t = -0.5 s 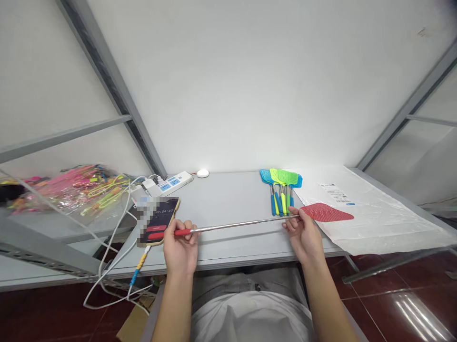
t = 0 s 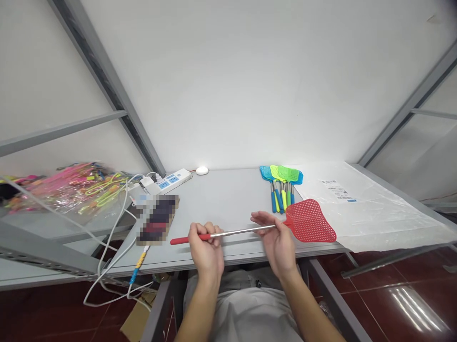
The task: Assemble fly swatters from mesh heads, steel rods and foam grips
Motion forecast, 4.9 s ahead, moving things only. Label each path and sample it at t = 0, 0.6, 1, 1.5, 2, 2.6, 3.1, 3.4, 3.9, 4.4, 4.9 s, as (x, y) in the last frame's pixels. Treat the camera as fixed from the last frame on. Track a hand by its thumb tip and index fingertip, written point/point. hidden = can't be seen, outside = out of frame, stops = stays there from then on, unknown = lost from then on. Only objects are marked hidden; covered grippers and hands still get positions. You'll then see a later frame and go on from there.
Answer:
red fly swatter: (271, 226) (259, 218) (269, 218) (262, 224) (274, 221) (268, 206) (280, 173) (290, 175) (282, 173) (281, 175) (269, 176)
bunch of blue and green fly swatters: (281, 185) (281, 185) (281, 185) (281, 185) (281, 185) (281, 185) (281, 185) (281, 185) (281, 182) (280, 183) (266, 183)
left hand: (194, 222)/(200, 239) (183, 219)/(183, 229) (165, 224)/(169, 229) (202, 224)/(209, 229) (243, 240)/(243, 241) (275, 233)/(267, 246) (285, 183)/(282, 190) (285, 182)/(280, 188) (283, 183)/(281, 192) (283, 181)/(278, 178) (267, 192)/(264, 176)
right hand: (278, 217)/(263, 212) (297, 209)/(290, 202) (304, 209)/(301, 205) (286, 214)/(271, 210) (273, 217)/(262, 211) (275, 215)/(266, 224) (291, 210)/(292, 207) (285, 207)/(290, 202) (286, 205)/(287, 197) (284, 205)/(289, 198) (244, 220)/(247, 204)

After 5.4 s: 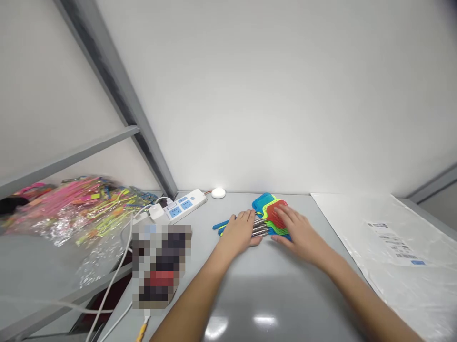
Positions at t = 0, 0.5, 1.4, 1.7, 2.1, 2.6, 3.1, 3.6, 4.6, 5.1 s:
red fly swatter: (267, 219) (254, 216) (259, 212) (258, 213) (258, 213) (258, 213) (258, 213) (258, 213) (294, 263) (331, 265)
bunch of blue and green fly swatters: (258, 220) (250, 216) (256, 216) stops
left hand: (260, 238)/(257, 213) (255, 226)/(249, 208) (265, 222)/(254, 202) (272, 262)/(271, 238) (268, 276)/(258, 248) (270, 289)/(261, 256) unknown
right hand: (275, 236)/(273, 211) (261, 231)/(258, 208) (282, 230)/(280, 207) (276, 271)/(269, 243) (272, 290)/(267, 256) (282, 299)/(274, 265) (283, 299)/(274, 265) (283, 299)/(274, 265) (294, 287)/(283, 259) (364, 259)/(351, 250)

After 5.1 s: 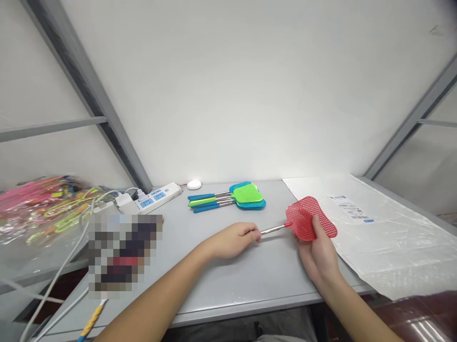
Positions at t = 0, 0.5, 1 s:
red fly swatter: (287, 225) (286, 238) (310, 252)
left hand: (262, 233)/(260, 245) (259, 251)/(254, 257) (255, 258)/(253, 257)
right hand: (313, 215)/(306, 212) (274, 233)/(265, 236) (283, 234)/(273, 250)

